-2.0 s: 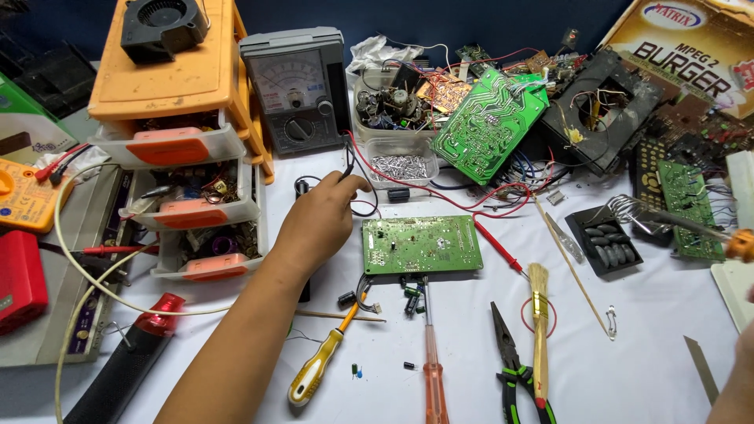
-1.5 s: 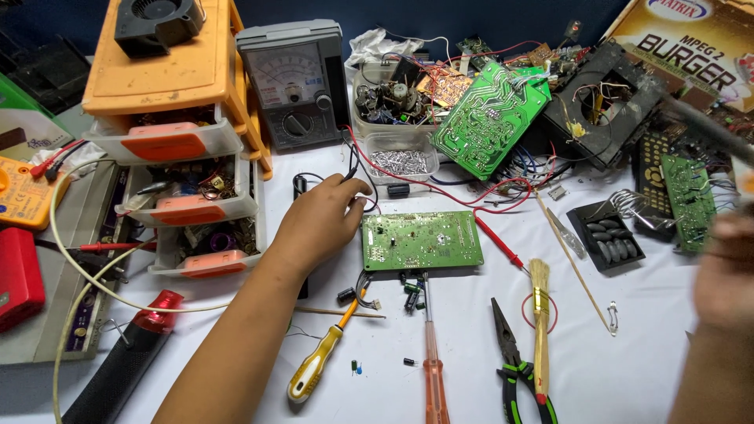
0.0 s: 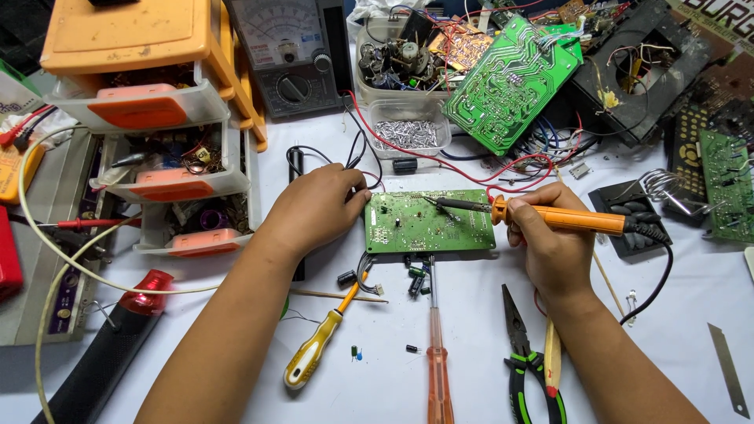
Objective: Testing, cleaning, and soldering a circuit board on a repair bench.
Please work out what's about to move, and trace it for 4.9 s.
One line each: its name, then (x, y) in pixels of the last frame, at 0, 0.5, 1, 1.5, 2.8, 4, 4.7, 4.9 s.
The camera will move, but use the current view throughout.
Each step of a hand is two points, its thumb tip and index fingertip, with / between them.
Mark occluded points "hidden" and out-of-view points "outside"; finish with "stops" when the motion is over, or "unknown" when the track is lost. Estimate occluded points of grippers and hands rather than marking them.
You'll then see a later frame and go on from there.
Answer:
orange soldering iron: (540, 216) (536, 218) (534, 228) (535, 228) (530, 232) (529, 237) (527, 239) (523, 242)
right hand: (513, 199)/(514, 202) (514, 202)/(513, 207) (512, 207)/(512, 212) (513, 207)/(513, 212) (510, 208)/(509, 214) (508, 214)/(509, 218) (505, 217)/(508, 223) (501, 222)/(506, 229)

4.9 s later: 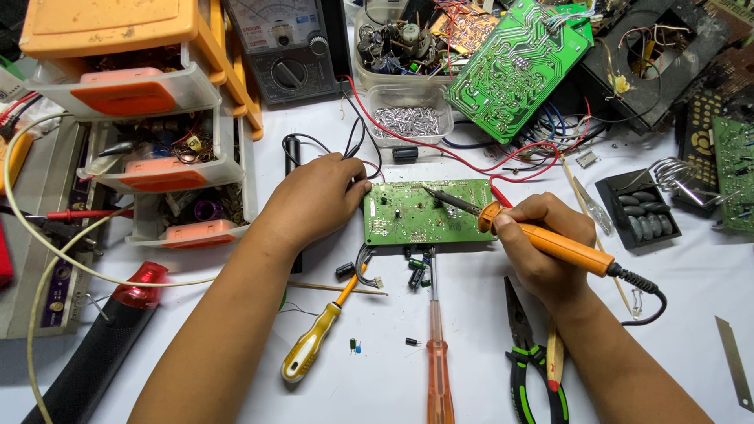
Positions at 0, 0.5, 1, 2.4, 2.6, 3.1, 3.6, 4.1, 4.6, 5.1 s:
orange soldering iron: (528, 233) (534, 227) (549, 210) (544, 206) (545, 204) (549, 214) (564, 216) (549, 218) (544, 223) (535, 234)
right hand: (505, 212)/(510, 220) (509, 203)/(512, 211) (522, 195)/(523, 196) (522, 191)/(522, 192) (523, 190)/(523, 191) (529, 194)/(530, 195) (536, 200)/(541, 204) (522, 198)/(525, 201) (521, 200)/(524, 206) (508, 206)/(513, 217)

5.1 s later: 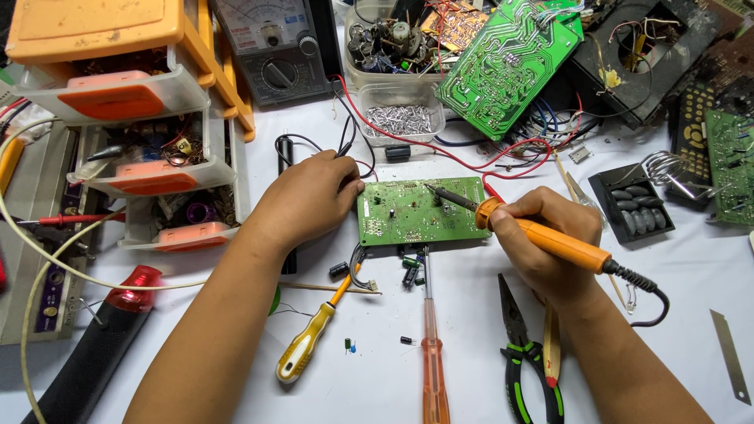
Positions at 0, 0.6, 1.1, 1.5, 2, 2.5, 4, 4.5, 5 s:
orange soldering iron: (527, 231) (515, 250) (514, 253) (514, 251) (518, 248) (524, 248) hidden outside outside
right hand: (499, 204)/(504, 214) (489, 222)/(494, 230) (487, 225)/(491, 235) (486, 224)/(492, 236) (493, 221)/(498, 231) (497, 221)/(504, 231) unknown

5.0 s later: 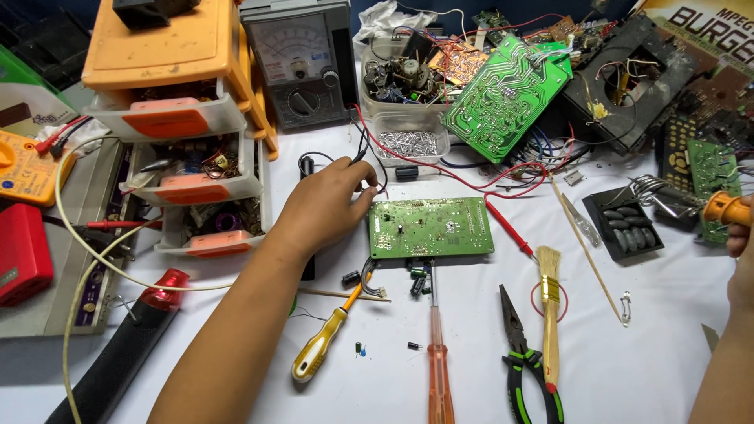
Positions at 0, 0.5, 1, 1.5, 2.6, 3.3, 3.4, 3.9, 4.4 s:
orange soldering iron: (745, 214) outside (741, 232) stops
wooden paintbrush: (550, 317) (550, 317) (550, 317) (550, 315) (630, 196) (512, 164) (508, 163) (466, 177) (435, 185)
left hand: (371, 191)/(371, 186) (371, 194)/(373, 187) (370, 190)/(372, 185) (368, 186)/(370, 181) (385, 195)/(382, 190) (389, 268)/(387, 198) stops
right hand: (751, 205)/(739, 200) (746, 210)/(744, 219) (712, 292)/(743, 292) (550, 314)/(526, 303) (570, 197)/(566, 192) (482, 194)/(477, 179) (471, 192)/(466, 175) (436, 204)/(425, 186) (414, 211)/(399, 200)

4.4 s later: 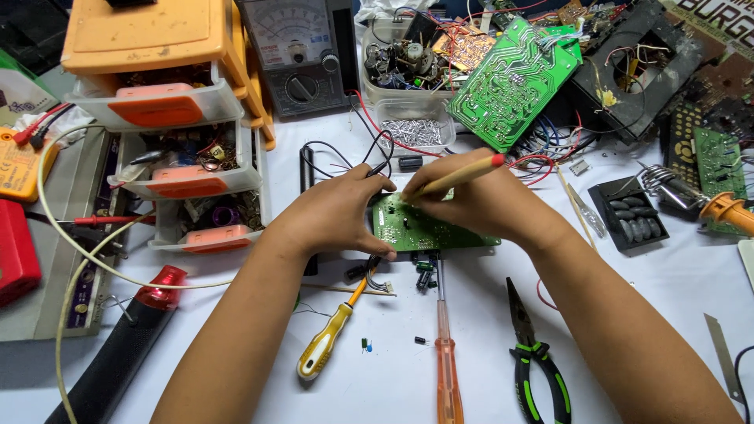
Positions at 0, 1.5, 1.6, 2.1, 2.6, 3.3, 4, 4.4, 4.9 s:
wooden paintbrush: (452, 179) (452, 174) (450, 181) (470, 179) (474, 176) (481, 177) (523, 143) (507, 165) (483, 171)
right hand: (420, 203)/(404, 192) (416, 202)/(404, 189) (425, 200)/(412, 191) (456, 189)/(444, 183) (455, 189)/(444, 182) (465, 189)/(452, 182) (474, 163)/(470, 161) (472, 201)/(465, 185) (458, 192)/(447, 182)

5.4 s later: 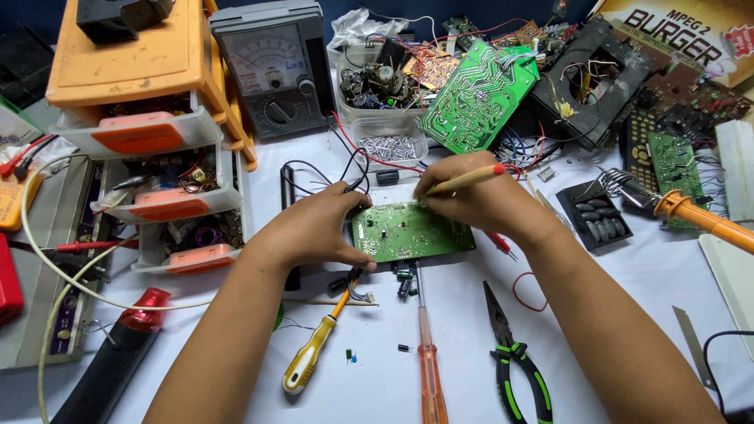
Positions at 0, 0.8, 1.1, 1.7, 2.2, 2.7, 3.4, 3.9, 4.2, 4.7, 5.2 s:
wooden paintbrush: (459, 183) (468, 188) (475, 176) (480, 199) (484, 199) (484, 181) (489, 227) (499, 228) (499, 230) (489, 212) (487, 192)
right hand: (428, 203)/(416, 198) (436, 212)/(425, 205) (450, 193)/(442, 191) (448, 229)/(439, 215) (453, 217)/(443, 207) (462, 198)/(455, 191) (458, 248)/(447, 240) (462, 247)/(453, 236) (459, 246)/(448, 239) (459, 232)/(449, 223) (463, 209)/(457, 201)

